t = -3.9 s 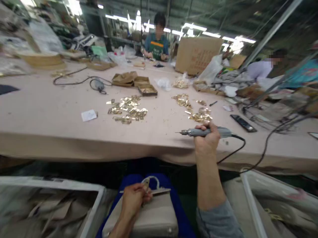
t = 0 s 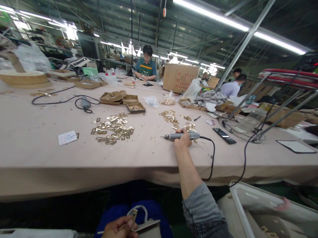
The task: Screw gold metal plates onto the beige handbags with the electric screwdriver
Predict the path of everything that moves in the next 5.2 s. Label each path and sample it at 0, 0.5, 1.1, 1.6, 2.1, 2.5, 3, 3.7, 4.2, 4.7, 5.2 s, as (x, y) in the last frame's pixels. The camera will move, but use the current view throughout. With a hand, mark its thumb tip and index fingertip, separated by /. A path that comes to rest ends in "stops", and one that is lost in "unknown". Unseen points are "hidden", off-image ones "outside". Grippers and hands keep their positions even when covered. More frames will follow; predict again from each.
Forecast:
grey electric screwdriver: (183, 136) (183, 137) (187, 139) (187, 145) (189, 146) (188, 146) (189, 147) (178, 177) (156, 198) (154, 199) (158, 198)
beige handbag: hidden hidden (140, 237) outside outside outside outside outside outside stops
right hand: (185, 128)/(187, 133) (185, 130)/(187, 133) (189, 131)/(190, 134) (190, 136)/(192, 140) (191, 138)/(194, 141) (190, 138)/(193, 141) (191, 137)/(192, 141) (174, 169)/(178, 170) (150, 190)/(153, 189) (147, 192)/(151, 189) (150, 191)/(153, 190)

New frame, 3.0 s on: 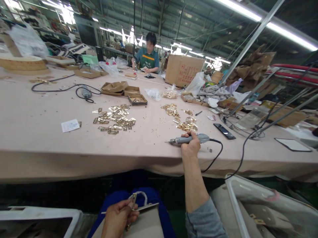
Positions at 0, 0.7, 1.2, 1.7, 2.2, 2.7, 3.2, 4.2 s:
grey electric screwdriver: (189, 139) (178, 166) (156, 185) (154, 186) (158, 184) (157, 185) (157, 185) (154, 188)
beige handbag: (143, 221) (132, 237) outside stops
left hand: (137, 199)/(135, 203) (136, 201)/(137, 200) (134, 206)/(137, 199) (133, 208)/(137, 200) (134, 206)/(136, 202) (135, 206)/(136, 201) stops
right hand: (192, 130)/(193, 134) (175, 159)/(178, 160) (151, 178)/(154, 177) (148, 179)/(152, 177) (151, 178)/(154, 177) (151, 179)/(154, 178) (150, 179)/(154, 178) (147, 180)/(151, 180)

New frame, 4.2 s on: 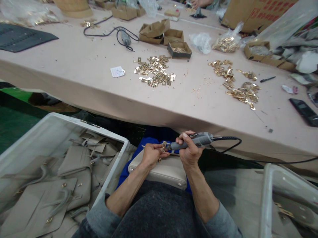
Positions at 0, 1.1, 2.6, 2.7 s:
grey electric screwdriver: (190, 141) (184, 145) (247, 103) (238, 100)
right hand: (185, 134)/(188, 135) (174, 138)/(175, 140) (248, 92)/(251, 97) (235, 89)/(243, 94)

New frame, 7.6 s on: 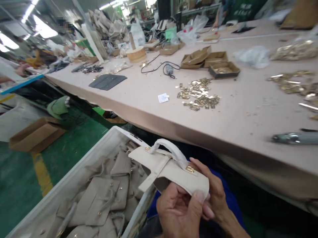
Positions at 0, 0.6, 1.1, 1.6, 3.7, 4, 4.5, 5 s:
beige handbag: (171, 177) (228, 199) (234, 202) (238, 207) hidden hidden hidden (204, 191)
left hand: (201, 190)/(200, 193) (225, 177)/(217, 171) (248, 195)/(240, 188) (251, 198)/(246, 191) unknown
right hand: (192, 185)/(192, 162) (249, 196)/(243, 189) (248, 193)/(241, 189) (244, 193)/(239, 190) unknown

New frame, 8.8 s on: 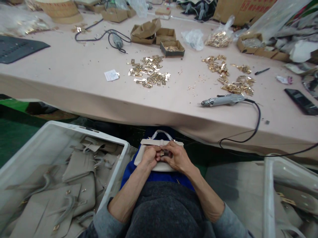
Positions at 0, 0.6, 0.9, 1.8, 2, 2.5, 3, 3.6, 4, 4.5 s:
gold metal clasp piece: (163, 153) (165, 143) (165, 145) (159, 144) stops
gold metal plate: hidden hidden hidden (161, 81) (162, 82) (171, 101) (162, 138) (161, 142) stops
left hand: (163, 147)/(159, 150) (164, 145)/(163, 141) (167, 147)/(165, 145) (160, 147)/(159, 146) (160, 146)/(158, 145) (158, 146)/(156, 144) (162, 144)/(160, 140) (162, 144)/(163, 141) stops
right hand: (161, 157)/(161, 151) (165, 138)/(167, 144) (163, 139)/(165, 145) (161, 82)/(165, 81) (161, 81)/(164, 83) (167, 104)/(172, 109) (163, 137)/(162, 135) (161, 139)/(159, 139) stops

